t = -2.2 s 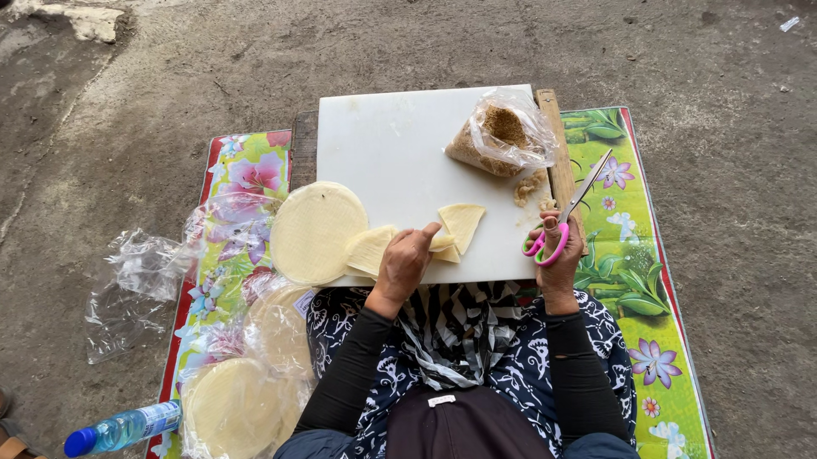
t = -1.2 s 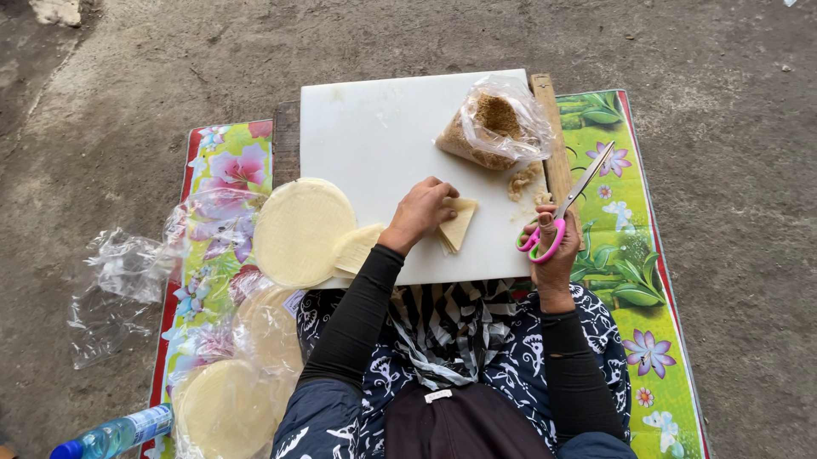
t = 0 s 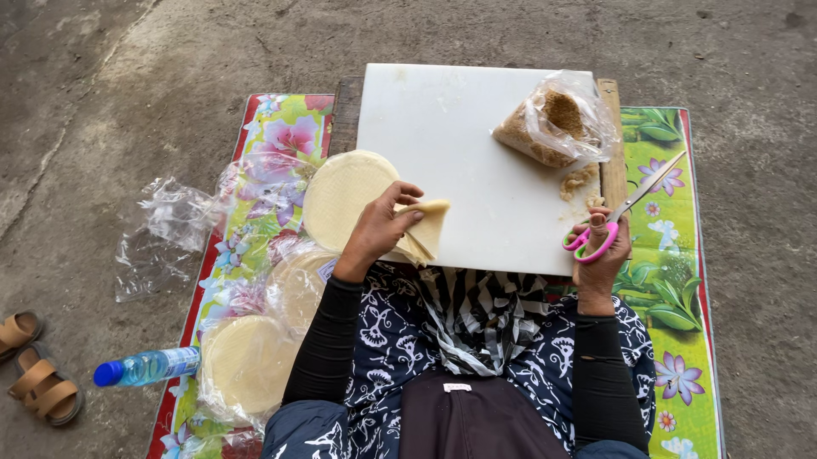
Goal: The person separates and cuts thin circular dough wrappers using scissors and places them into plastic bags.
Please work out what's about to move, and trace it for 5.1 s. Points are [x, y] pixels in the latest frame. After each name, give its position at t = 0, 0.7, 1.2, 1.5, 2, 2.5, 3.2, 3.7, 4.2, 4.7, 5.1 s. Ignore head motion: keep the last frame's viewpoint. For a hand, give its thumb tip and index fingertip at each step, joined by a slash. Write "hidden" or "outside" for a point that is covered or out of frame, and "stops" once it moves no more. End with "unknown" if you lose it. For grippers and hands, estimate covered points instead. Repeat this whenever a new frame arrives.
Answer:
pink-handled scissors: [614, 217] [609, 217] [560, 204] [525, 202] [522, 199] stops
bunch of triangular cut wrapper pieces: [425, 227] [410, 230] [415, 227] [414, 225] [413, 224] [413, 221] [431, 259] [457, 326] [451, 324] stops
clear plastic bag: [296, 291] [296, 291] [296, 291] [296, 291] [296, 291] [296, 291] [296, 291] [296, 291] [296, 291] [289, 270] [297, 282]
left hand: [421, 214]/[421, 197] [406, 226]/[396, 206] [414, 227]/[402, 205] [413, 228]/[406, 201] [413, 226]/[407, 201] [414, 220]/[407, 200] [427, 263]/[422, 247] [452, 332]/[449, 313] [445, 326]/[448, 301] [335, 263]/[317, 264] [331, 280]/[318, 277]
right hand: [601, 216]/[597, 212] [595, 213]/[593, 211] [535, 218]/[565, 200] [508, 222]/[538, 202] [512, 222]/[538, 203] [521, 211]/[532, 205] [482, 273]/[502, 240] [465, 314]/[456, 308] [451, 320]/[447, 308] stops

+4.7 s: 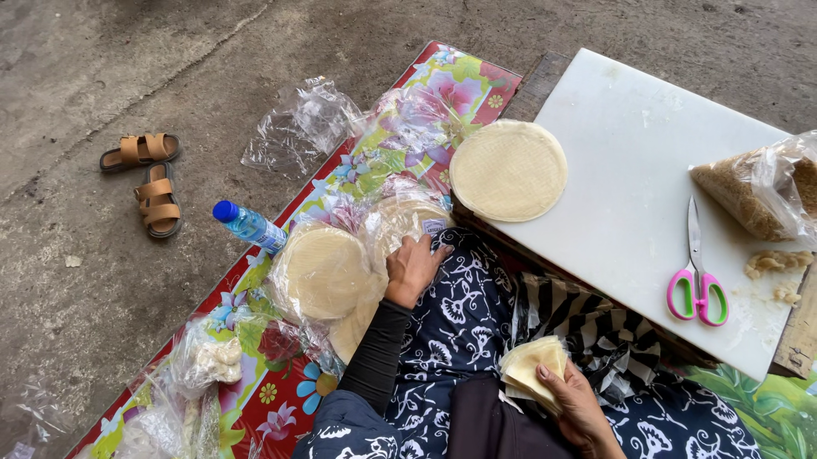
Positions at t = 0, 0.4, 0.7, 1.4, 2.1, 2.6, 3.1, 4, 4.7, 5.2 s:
bunch of triangular cut wrapper pieces: [534, 370] [536, 374] [547, 390] [529, 381] [452, 316] [444, 316] [444, 291] [415, 298] [355, 281] [314, 306]
clear plastic bag: [402, 232] [410, 247] [463, 313] [484, 327] [464, 310] [434, 277] [470, 309] [462, 335] [388, 301] [328, 307]
left hand: [449, 247]/[426, 241] [443, 262]/[430, 252] [499, 339]/[496, 337] [541, 403]/[533, 393] [558, 419]/[547, 404] [523, 368]/[517, 361] [557, 446]/[550, 433] [409, 309]/[414, 303] [346, 293]/[351, 293] [319, 324]/[279, 327]
right hand: [543, 365]/[537, 352] [544, 367]/[537, 352] [560, 395]/[549, 361] [528, 389]/[526, 371] [477, 323]/[462, 318] [478, 321]/[460, 306] [473, 298]/[459, 284] [414, 304]/[419, 295] [411, 340]/[402, 323] [461, 358]/[446, 344]

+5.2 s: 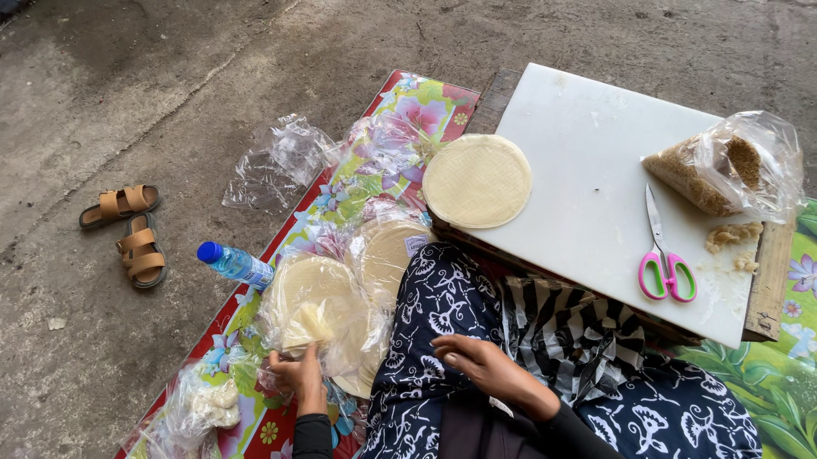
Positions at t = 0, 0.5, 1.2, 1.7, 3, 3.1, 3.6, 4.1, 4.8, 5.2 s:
stack of round dough wrappers: [476, 181] [476, 181] [474, 188] [472, 191] [502, 192] [511, 193] [713, 231] [576, 232] [565, 215] [555, 204]
left hand: [312, 344]/[273, 352] [395, 266]/[387, 256] [436, 178]/[420, 171] [436, 175]/[429, 171] [461, 167]/[461, 138] [482, 164]/[485, 137] [661, 186]/[681, 150] [511, 203]/[507, 191] [503, 231]/[481, 211] [510, 256]/[496, 231]
right hand: [447, 355]/[433, 343] [498, 364]/[485, 351] [504, 371]/[494, 357] unknown

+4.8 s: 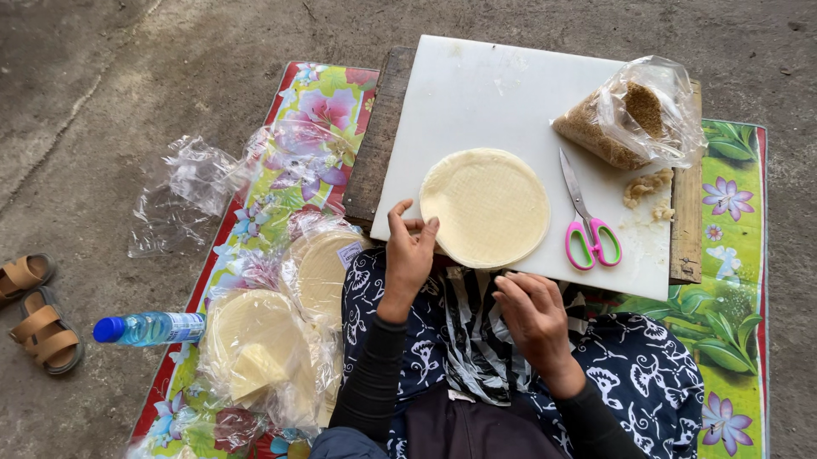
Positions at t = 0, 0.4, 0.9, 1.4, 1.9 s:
pink-handled scissors: [583, 217] [583, 217] [583, 217] [581, 225] [595, 249]
left hand: [435, 221]/[411, 201] [446, 246]/[430, 221] [452, 262]/[452, 237] [456, 264]/[460, 246] [484, 274]/[491, 264]
right hand: [498, 294]/[501, 278] [484, 269]/[479, 256] [488, 267]/[488, 251] [574, 262]/[585, 241] [602, 278]/[619, 269]

